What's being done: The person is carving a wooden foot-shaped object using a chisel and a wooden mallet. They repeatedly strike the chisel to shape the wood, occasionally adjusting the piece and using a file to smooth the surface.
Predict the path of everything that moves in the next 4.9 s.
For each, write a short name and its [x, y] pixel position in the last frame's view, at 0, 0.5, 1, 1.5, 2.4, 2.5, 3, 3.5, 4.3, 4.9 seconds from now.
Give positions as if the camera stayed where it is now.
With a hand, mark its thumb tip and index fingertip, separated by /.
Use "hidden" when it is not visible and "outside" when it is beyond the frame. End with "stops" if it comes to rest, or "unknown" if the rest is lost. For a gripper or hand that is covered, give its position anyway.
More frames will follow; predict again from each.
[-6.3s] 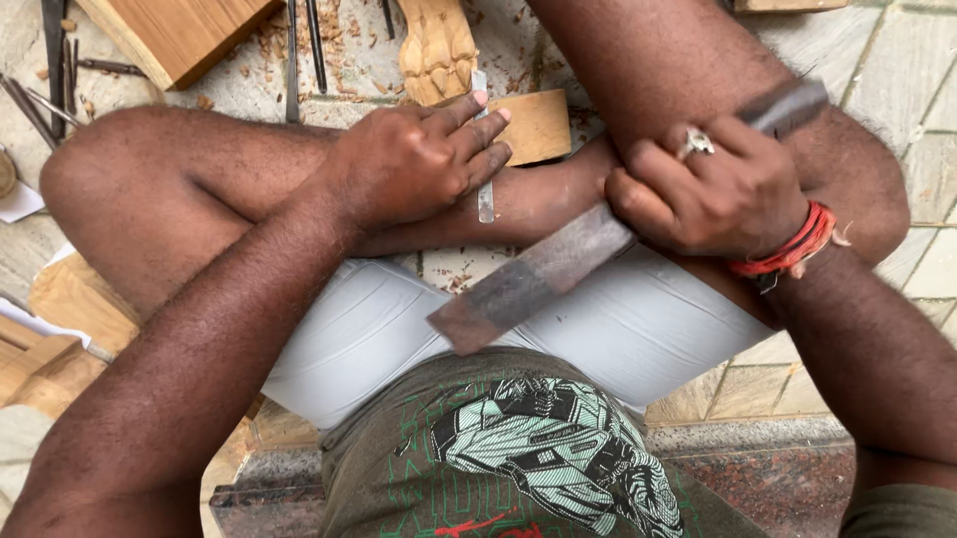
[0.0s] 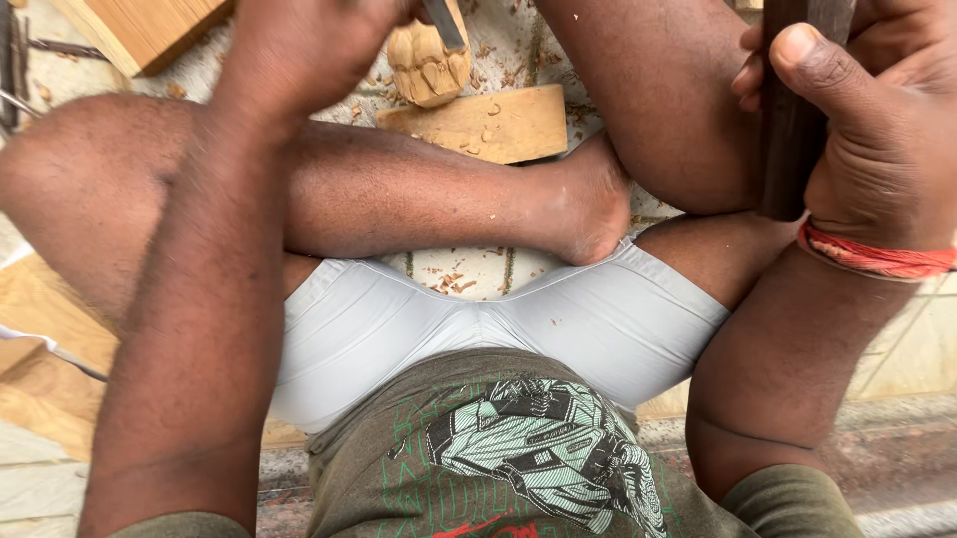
dark wooden mallet bar: [800, 67] [775, 114] [743, 134] [694, 114] [719, 116] [666, 105] [645, 76] [781, 70] [788, 66] [894, 60]
flat steel chisel: [443, 21] [420, 37] [434, 43] [453, 23] [447, 34] [451, 29] [444, 57] [442, 37] [394, 24] [359, 1]
left hand: outside [446, 51]/[433, 45] [446, 53]/[441, 51] [455, 47]/[455, 8] [447, 49]/[453, 18] [448, 61]/[450, 34] [449, 74]/[449, 46] [465, 49]/[458, 36] [419, 25]/[414, 10] [393, 2]/outside
right hand: [787, 55]/[801, 40] [781, 32]/[776, 28] [750, 52]/[739, 63] [662, 154]/[697, 100] [679, 140]/[707, 99] [668, 149]/[700, 102] [645, 127]/[683, 74] [710, 58]/[727, 61] [722, 64]/[759, 42] [836, 13]/[843, 67]

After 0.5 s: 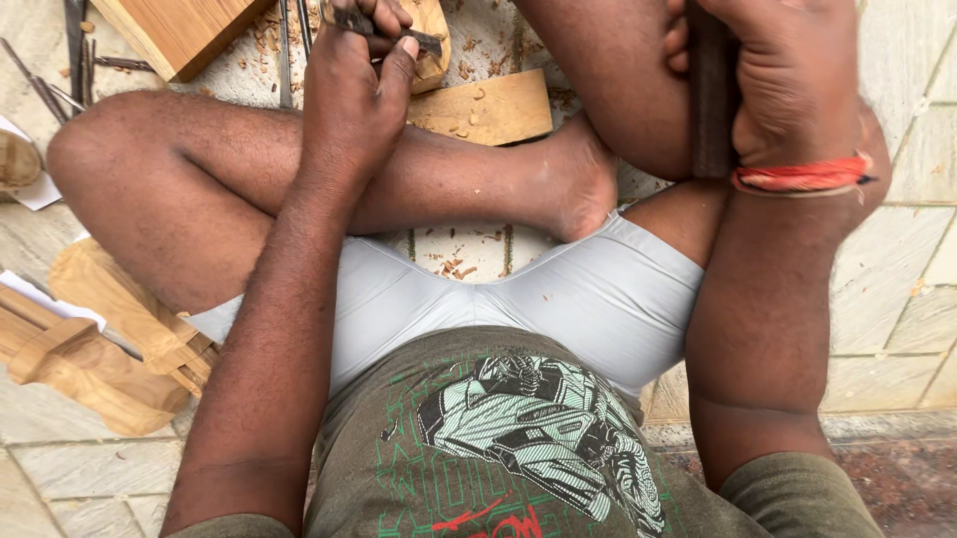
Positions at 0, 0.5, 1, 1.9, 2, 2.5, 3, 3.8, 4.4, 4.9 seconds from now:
dark wooden mallet bar: [713, 67] [690, 92] [594, 54] [629, 59] [571, 50] [552, 27] [702, 18] [702, 12] outside [806, 44]
flat steel chisel: [381, 30] [398, 37] [417, 19] [412, 29] [417, 25] [414, 51] [408, 32] [362, 23] [325, 3] [380, 21]
left hand: [409, 43]/[394, 36] [410, 45]/[401, 41] [419, 40]/[414, 3] [412, 42]/[411, 11] [416, 54]/[414, 28] [419, 67]/[414, 40] [430, 42]/[419, 29] [384, 22]/[376, 8] [357, 2]/outside [401, 22]/[380, 13]
right hand: outside [682, 11]/[673, 23] [577, 100]/[587, 37] [599, 89]/[610, 42] [589, 98]/[595, 41] [572, 82]/[578, 18] [631, 14]/[650, 17] [641, 18]/outside outside/[768, 11] outside

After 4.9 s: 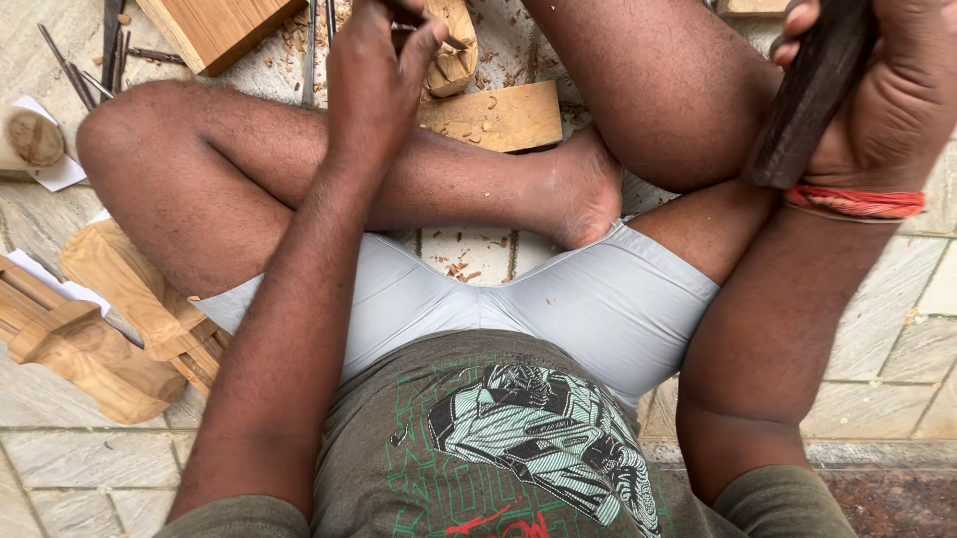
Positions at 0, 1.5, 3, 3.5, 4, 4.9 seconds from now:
dark wooden mallet bar: [819, 72] outside outside outside outside [805, 26]
flat steel chisel: [419, 21] outside [305, 31] stops
thin dark steel chisel: [365, 28] [365, 28] outside outside hidden hidden
left hand: [437, 24]/[417, 15] outside [414, 15]/outside [453, 3]/outside [452, 7]/[442, 7] [393, 11]/[388, 28]
right hand: outside outside outside [593, 13]/outside outside outside

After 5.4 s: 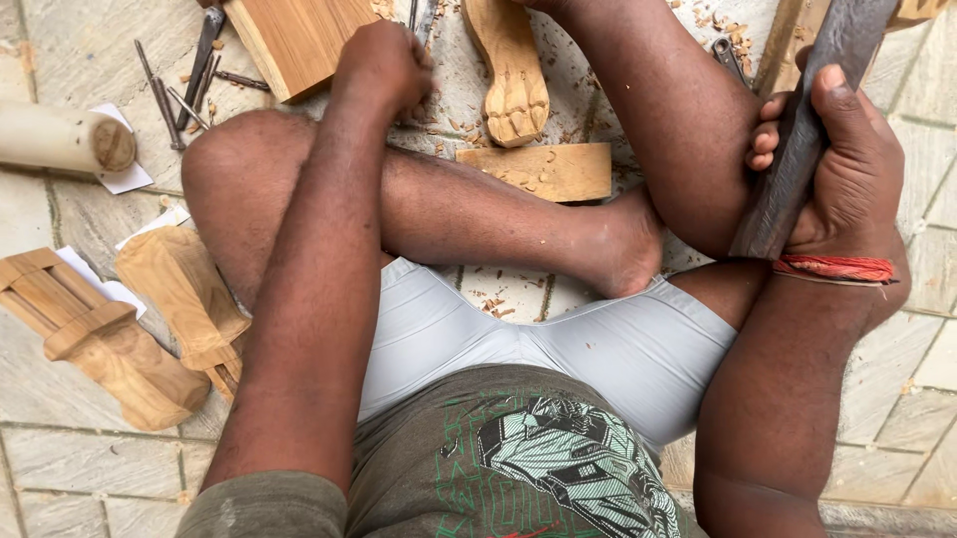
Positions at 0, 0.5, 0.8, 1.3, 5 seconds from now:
dark wooden mallet bar: [815, 105] [818, 96] [820, 94] [810, 101] [694, 125]
thin dark steel chisel: [413, 18] [427, 34] [427, 34] [427, 34] hidden
left hand: [421, 78]/[412, 82] [402, 69]/[395, 67] [385, 80]/[364, 90] [430, 76]/[409, 83] unknown
right hand: [831, 82]/[807, 87] [828, 79]/[805, 89] [828, 82]/[806, 95] [823, 74]/[798, 81] [669, 178]/[736, 92]

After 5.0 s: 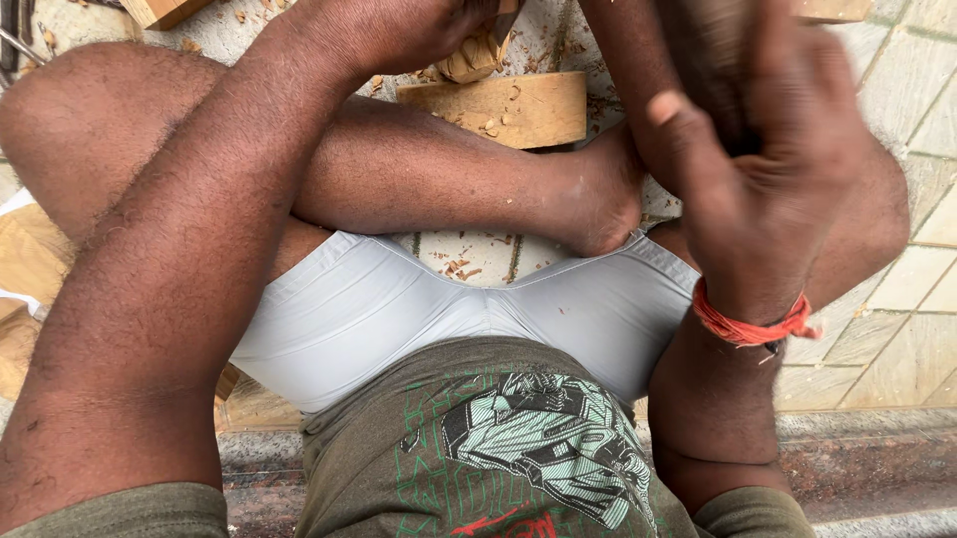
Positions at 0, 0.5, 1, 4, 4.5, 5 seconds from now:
dark wooden mallet bar: [710, 60] [672, 51] [650, 50] [760, 89] [702, 88] [697, 86]
right hand: [671, 130]/[773, 14] [668, 137]/[739, 21] [664, 140]/[733, 19] [693, 131]/[809, 45] [656, 147]/[761, 57] [642, 142]/[769, 62]

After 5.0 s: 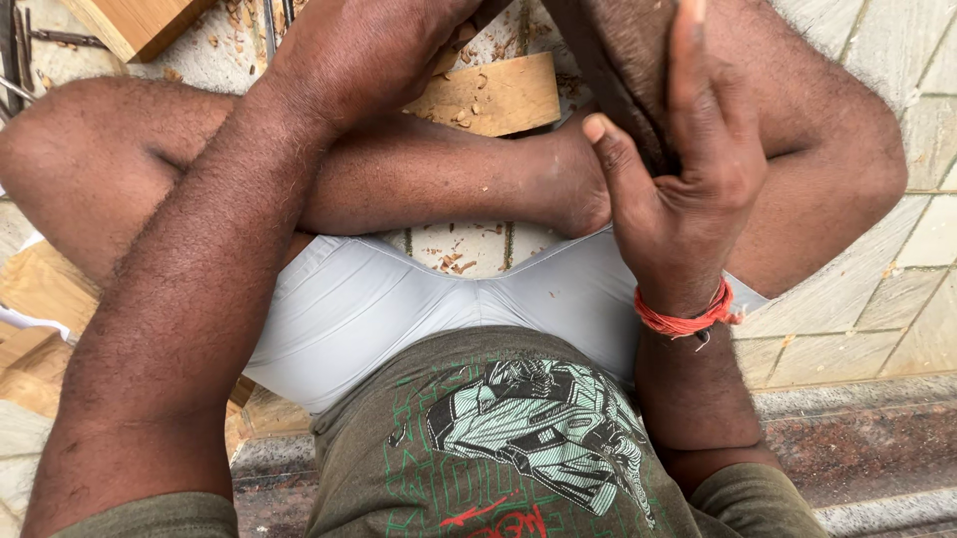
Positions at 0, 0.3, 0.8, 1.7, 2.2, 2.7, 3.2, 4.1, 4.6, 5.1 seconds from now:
dark wooden mallet bar: [621, 60] [714, 71] [710, 67] [697, 84] [544, 82] [563, 77] [546, 76] [517, 70] [546, 75] [516, 79]
flat steel chisel: [486, 15] [404, 12] [403, 20] [417, 28] hidden hidden hidden hidden hidden hidden
left hand: [469, 36]/[477, 7] [417, 12]/[413, 8] [428, 10]/outside [435, 25]/[437, 6] [433, 42]/[419, 91] [442, 36]/[429, 73] [431, 42]/[426, 74] [433, 34]/[424, 69] [436, 31]/[424, 77] [441, 41]/[430, 82]
right hand: [584, 123]/[679, 26] [661, 109]/[771, 7] [688, 77]/outside [645, 109]/[709, 22] [592, 122]/[561, 64] [614, 115]/[591, 68] [622, 129]/[619, 74] [622, 125]/[629, 80] [612, 102]/[581, 59] [614, 124]/[598, 77]

